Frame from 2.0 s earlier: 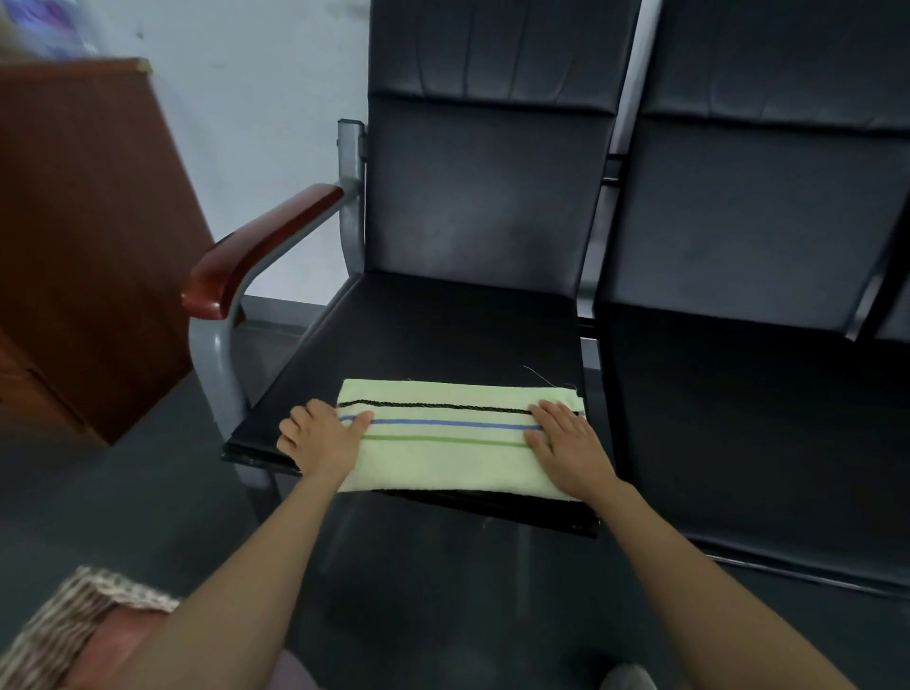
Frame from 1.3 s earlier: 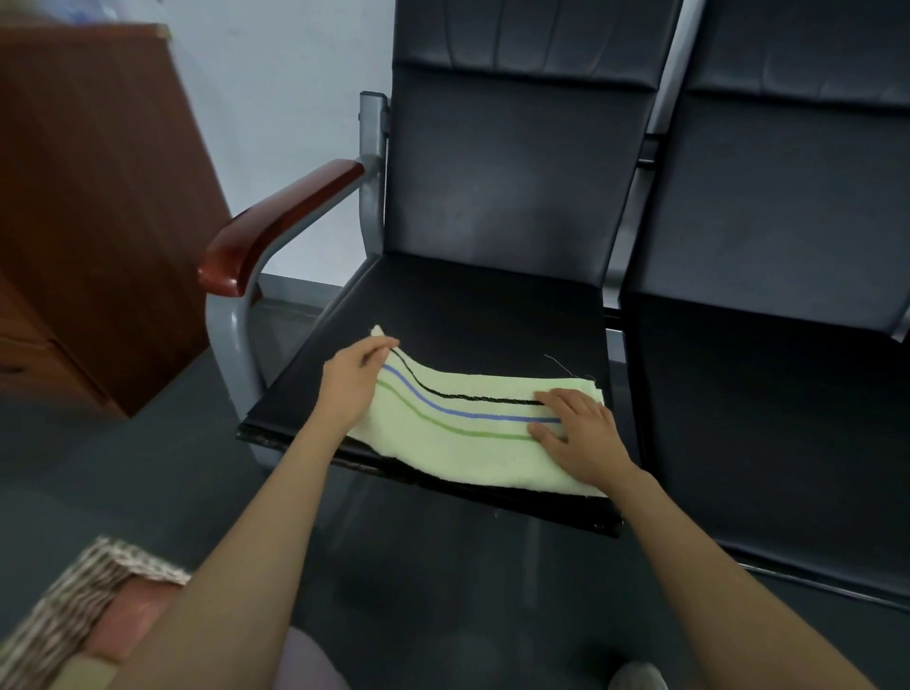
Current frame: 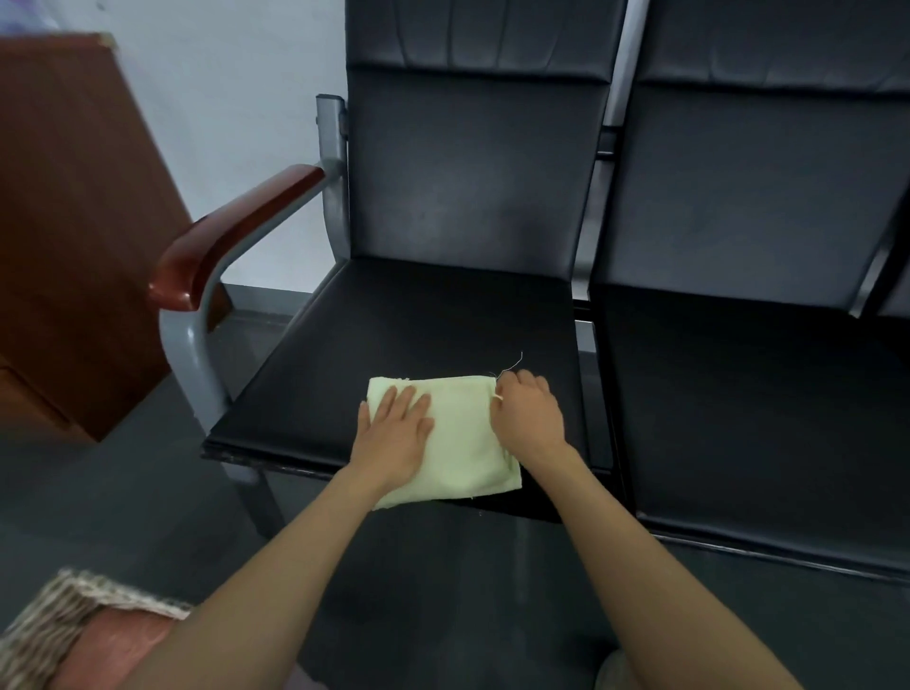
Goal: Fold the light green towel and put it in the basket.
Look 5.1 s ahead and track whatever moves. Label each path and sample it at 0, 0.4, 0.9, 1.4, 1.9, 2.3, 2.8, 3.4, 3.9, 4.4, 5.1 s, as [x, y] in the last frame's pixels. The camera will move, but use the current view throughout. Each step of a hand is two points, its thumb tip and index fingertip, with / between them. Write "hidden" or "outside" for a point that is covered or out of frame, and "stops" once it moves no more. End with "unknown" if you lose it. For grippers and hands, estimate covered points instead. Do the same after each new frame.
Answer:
light green towel: [446, 438] [443, 441] [440, 439] [448, 409] [467, 401] [475, 405] [473, 396] [437, 387] [276, 466] outside outside
left hand: [425, 414]/[424, 390] [422, 412]/[421, 386] [393, 408]/[360, 416] [384, 370]/[372, 361] [418, 405]/[419, 357] [433, 416]/[425, 357] [435, 402]/[424, 373] [412, 385]/[376, 366] [132, 524]/[144, 519] outside outside
right hand: [505, 394]/[503, 382] [450, 413]/[459, 382] [471, 404]/[505, 413] [490, 354]/[508, 343] [506, 356]/[490, 356] [500, 421]/[502, 354] [512, 401]/[516, 383] [528, 384]/[539, 369] [268, 456]/[253, 454] outside outside

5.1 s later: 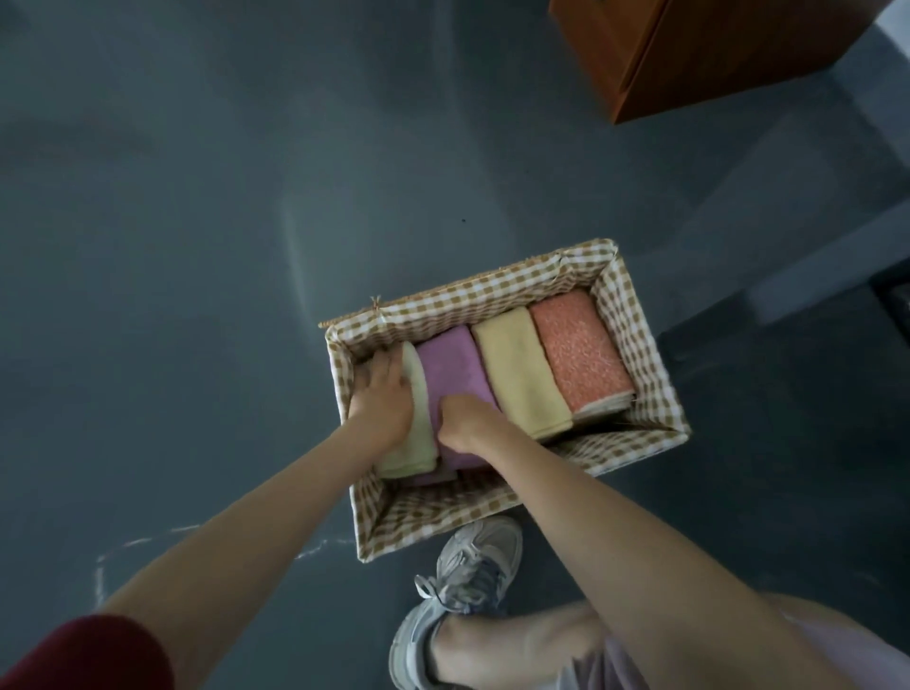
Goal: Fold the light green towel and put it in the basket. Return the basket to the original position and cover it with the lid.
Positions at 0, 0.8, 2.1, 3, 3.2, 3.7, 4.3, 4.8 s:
light green towel: [414, 420] [394, 365] stops
wicker basket with checkered lining: [500, 396] [487, 409] [544, 324] [610, 153] outside outside outside outside
left hand: [398, 387]/[395, 355] [341, 389]/[317, 334] [386, 283]/[373, 282] [358, 151]/[372, 170] outside outside outside outside
right hand: [448, 421]/[446, 418] [600, 348]/[587, 295] [663, 285]/[681, 246] [764, 185]/[803, 119] [883, 50]/outside outside outside outside

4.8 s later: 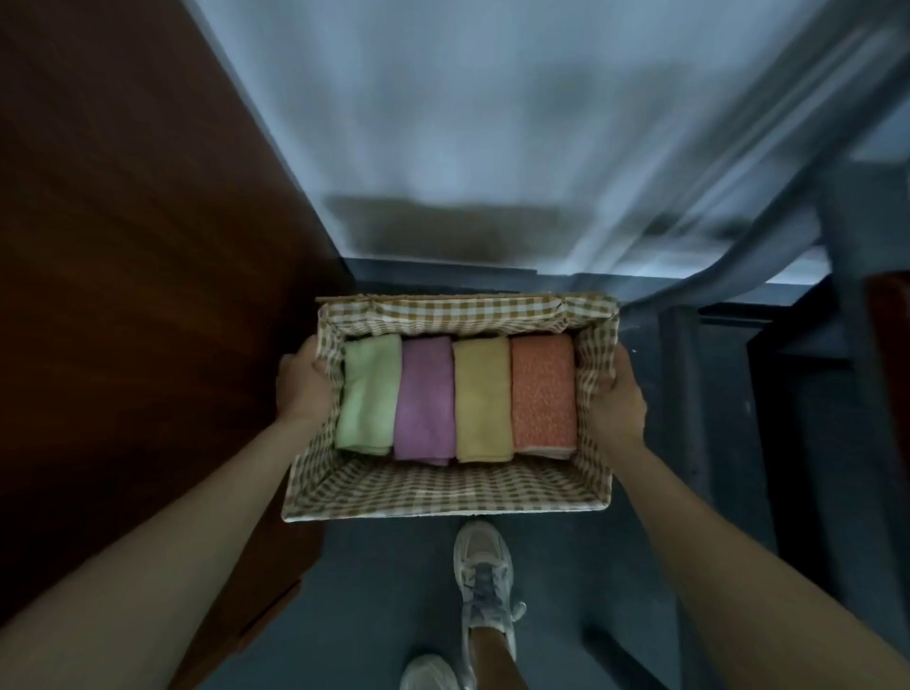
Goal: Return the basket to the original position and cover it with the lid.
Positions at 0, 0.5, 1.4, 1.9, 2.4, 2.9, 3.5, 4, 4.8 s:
wicker basket with checkered lining: [458, 407] [457, 416] [464, 453] [464, 484] [466, 478] [466, 478] hidden hidden hidden
woven basket lid: [466, 296] [466, 296] [473, 343] [467, 335] [472, 298] [487, 378] [478, 500] [476, 446] [487, 371]
left hand: [313, 355]/[319, 336] [333, 382]/[341, 368] [364, 360]/[370, 360] [344, 397]/[348, 380] [305, 336]/[329, 337] [291, 353]/[309, 343] [320, 452]/[322, 435] [335, 439]/[325, 418] [361, 389]/[339, 356]
right hand: [611, 372]/[618, 341] [586, 405]/[590, 376] [566, 360]/[565, 365] [560, 374]/[571, 357] [575, 363]/[589, 360] [620, 330]/[596, 336] [594, 450]/[592, 436] [584, 424]/[592, 423] [571, 387]/[589, 352]

